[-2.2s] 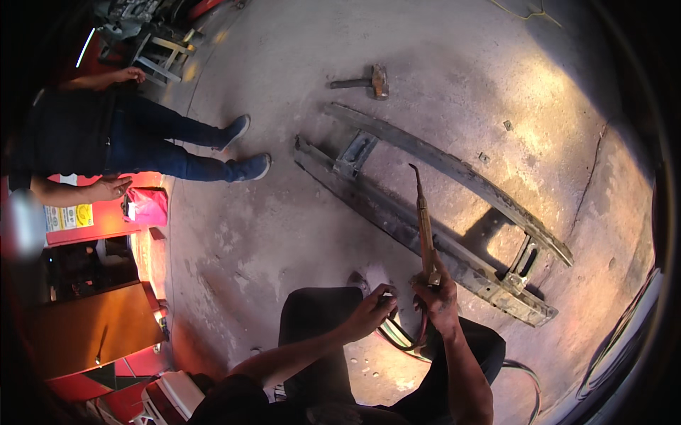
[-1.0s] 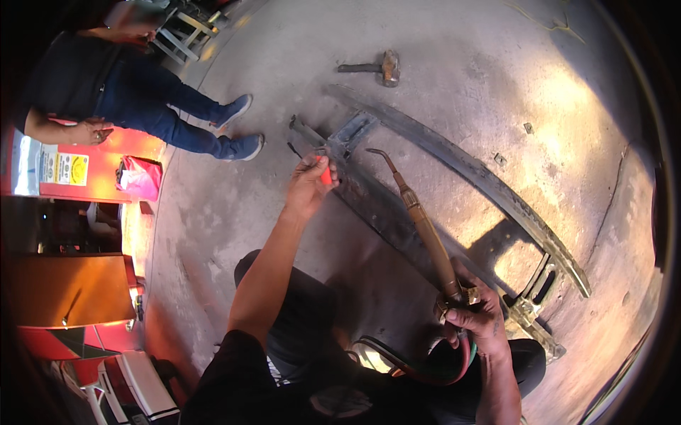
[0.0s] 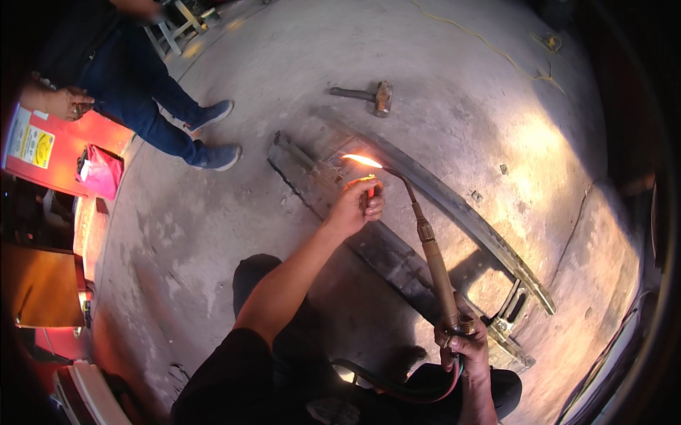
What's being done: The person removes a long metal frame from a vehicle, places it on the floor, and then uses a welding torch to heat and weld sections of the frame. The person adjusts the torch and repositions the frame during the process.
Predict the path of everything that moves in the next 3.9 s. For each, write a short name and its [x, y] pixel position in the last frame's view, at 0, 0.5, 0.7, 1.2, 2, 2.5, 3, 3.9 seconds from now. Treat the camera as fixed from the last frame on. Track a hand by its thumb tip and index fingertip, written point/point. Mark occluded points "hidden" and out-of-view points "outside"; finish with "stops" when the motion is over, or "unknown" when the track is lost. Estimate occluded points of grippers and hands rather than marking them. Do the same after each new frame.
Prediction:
brass welding torch with hoses: [432, 253] [439, 263] [440, 263] [439, 265] [443, 258] [437, 258] [417, 248] [393, 228]
small red lighter: [370, 190] [418, 247] [420, 244] [419, 243] [426, 257] [433, 311] [425, 289] [405, 261]
left hand: [370, 178]/[377, 189] [428, 252]/[434, 251] [435, 253]/[438, 253] [435, 253]/[434, 254] [443, 267]/[434, 271] [442, 330]/[453, 307] [434, 298]/[436, 289] [418, 265]/[415, 261]
right hand: [455, 341]/[452, 295] [453, 332]/[455, 294] [462, 329]/[457, 294] [464, 320]/[454, 321] [476, 309]/[459, 289] [471, 308]/[453, 289] [452, 276]/[435, 268] [420, 253]/[407, 258]

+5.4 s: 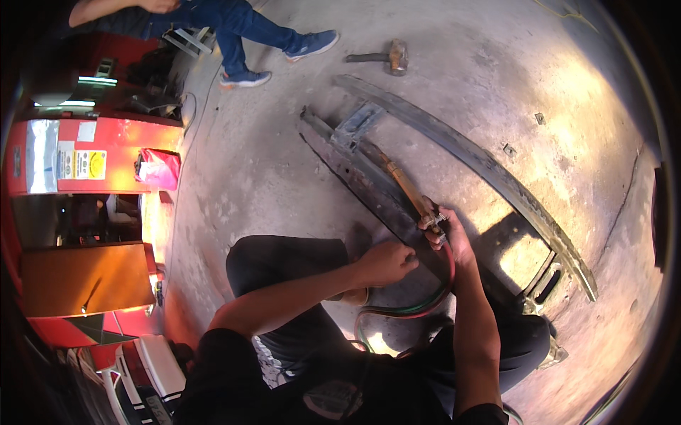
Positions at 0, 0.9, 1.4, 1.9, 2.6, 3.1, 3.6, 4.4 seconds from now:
small red lighter: [410, 258] [410, 280] [409, 280] [405, 276] hidden hidden hidden hidden
left hand: [414, 263]/[407, 262] [409, 284]/[409, 279] [406, 283]/[403, 282] [403, 279]/[401, 277] [402, 277]/[399, 273] [396, 277]/[394, 274] [384, 268]/[385, 264] [393, 269]/[392, 263]

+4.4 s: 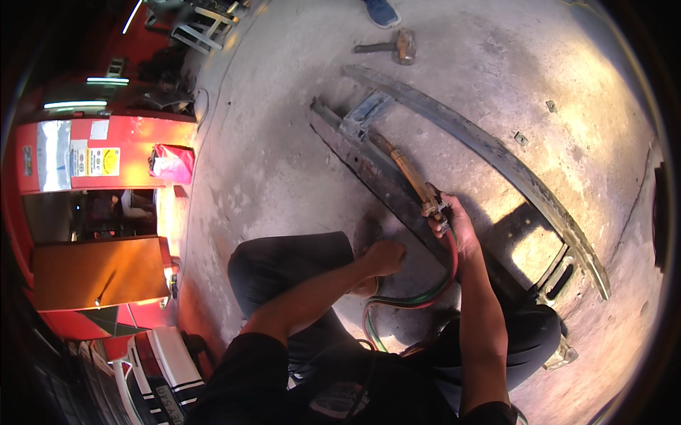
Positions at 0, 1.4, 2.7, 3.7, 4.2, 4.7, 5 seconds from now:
left hand: [402, 260]/[402, 254] [403, 275]/[399, 272] [407, 265]/[403, 262] [423, 238]/[420, 225] [432, 214]/[430, 203] [438, 215]/[437, 209] [436, 214]/[432, 203]
right hand: [445, 194]/[430, 195] [441, 192]/[424, 196] [436, 183]/[420, 190] [448, 192]/[430, 187] [441, 201]/[438, 203] [447, 205]/[443, 206] [449, 196]/[437, 200]

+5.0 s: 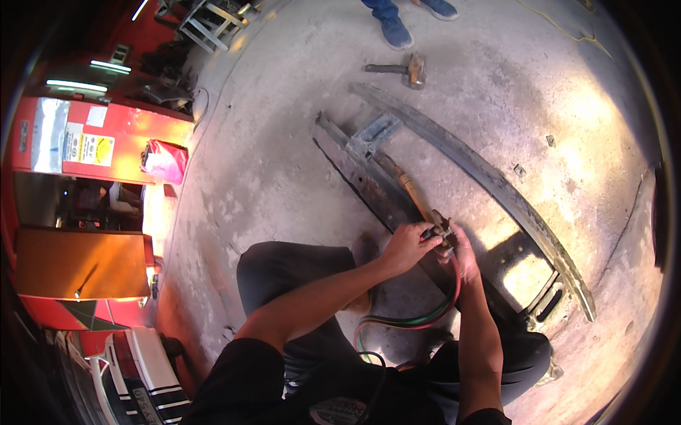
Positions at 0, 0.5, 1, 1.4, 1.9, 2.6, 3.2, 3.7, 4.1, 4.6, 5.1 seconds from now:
brass welding torch with hoses: [415, 195] [419, 198] [414, 194] [405, 187] [405, 190] [417, 199] [401, 185] [406, 189] [419, 198] [413, 194] [401, 185]
left hand: [439, 239]/[435, 229] [429, 270]/[417, 263] [415, 306]/[406, 302] [409, 307]/[402, 303] [407, 305]/[401, 302] [410, 302]/[404, 302] [404, 302]/[398, 300] [405, 301]/[399, 299] [407, 301]/[403, 301] [408, 301]/[402, 300] [400, 300]/[395, 298]
right hand: [450, 222]/[438, 225] [455, 222]/[438, 217] [450, 218]/[432, 217] [441, 211]/[426, 211] [439, 210]/[423, 216] [454, 222]/[436, 218] [437, 207]/[423, 213] [440, 208]/[424, 212] [456, 222]/[438, 216] [450, 218]/[433, 213] [433, 205]/[418, 211]

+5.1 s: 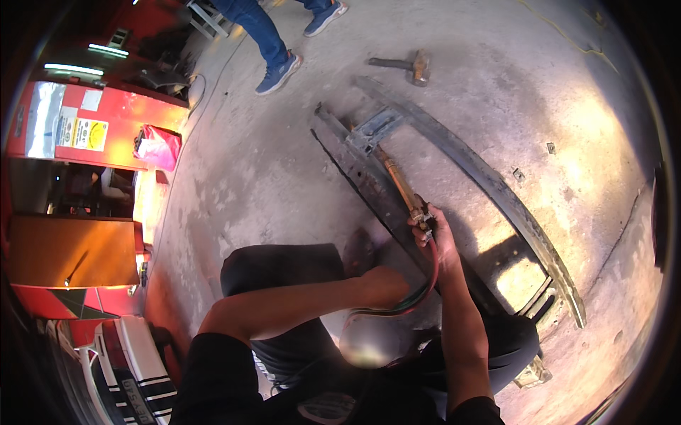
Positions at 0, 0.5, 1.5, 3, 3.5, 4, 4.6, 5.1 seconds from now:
brass welding torch with hoses: [401, 183] [414, 192] [408, 190] [414, 195] [415, 198] [403, 186] [413, 195] [406, 191]
right hand: [432, 205]/[417, 210] [450, 219]/[434, 211] [443, 212]/[426, 207] [450, 218]/[431, 217] [448, 220]/[432, 220] [435, 208]/[419, 214] [445, 218]/[429, 216] [423, 226]/[418, 218]

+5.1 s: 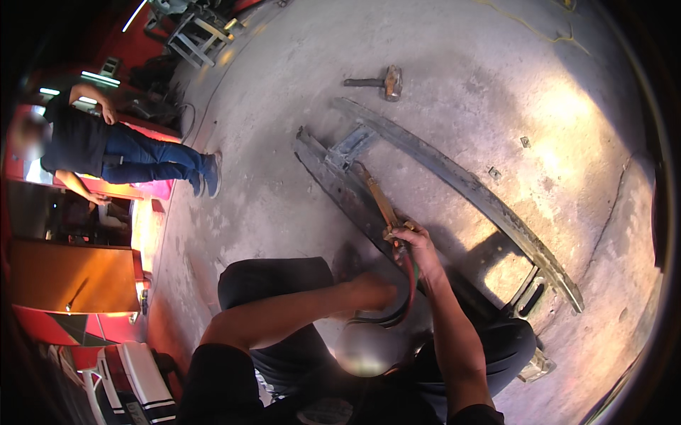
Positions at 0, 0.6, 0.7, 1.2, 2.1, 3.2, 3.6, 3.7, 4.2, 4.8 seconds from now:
brass welding torch with hoses: [380, 200] [384, 211] [380, 211] [343, 207] [315, 204] [308, 199] [309, 208] [309, 207] [310, 211] [303, 203]
small red lighter: hidden [367, 248] [366, 234] hidden hidden hidden [312, 245] [309, 244] [307, 248] [307, 236]
left hand: [382, 302]/[380, 301] [373, 249]/[370, 248] [377, 236]/[377, 242] [356, 218]/[357, 229] [323, 224]/[334, 240] [314, 220]/[322, 233] [313, 245]/[320, 254] [311, 244]/[317, 250] [310, 247]/[314, 255] [310, 235]/[313, 244]
right hand: [398, 230]/[394, 224] [400, 243]/[397, 221] [396, 252]/[395, 221] [341, 263]/[350, 231] [295, 241]/[319, 227] [291, 235]/[313, 221] [296, 249]/[320, 227] [297, 248]/[320, 226] [300, 254]/[321, 230] [293, 241]/[315, 217]

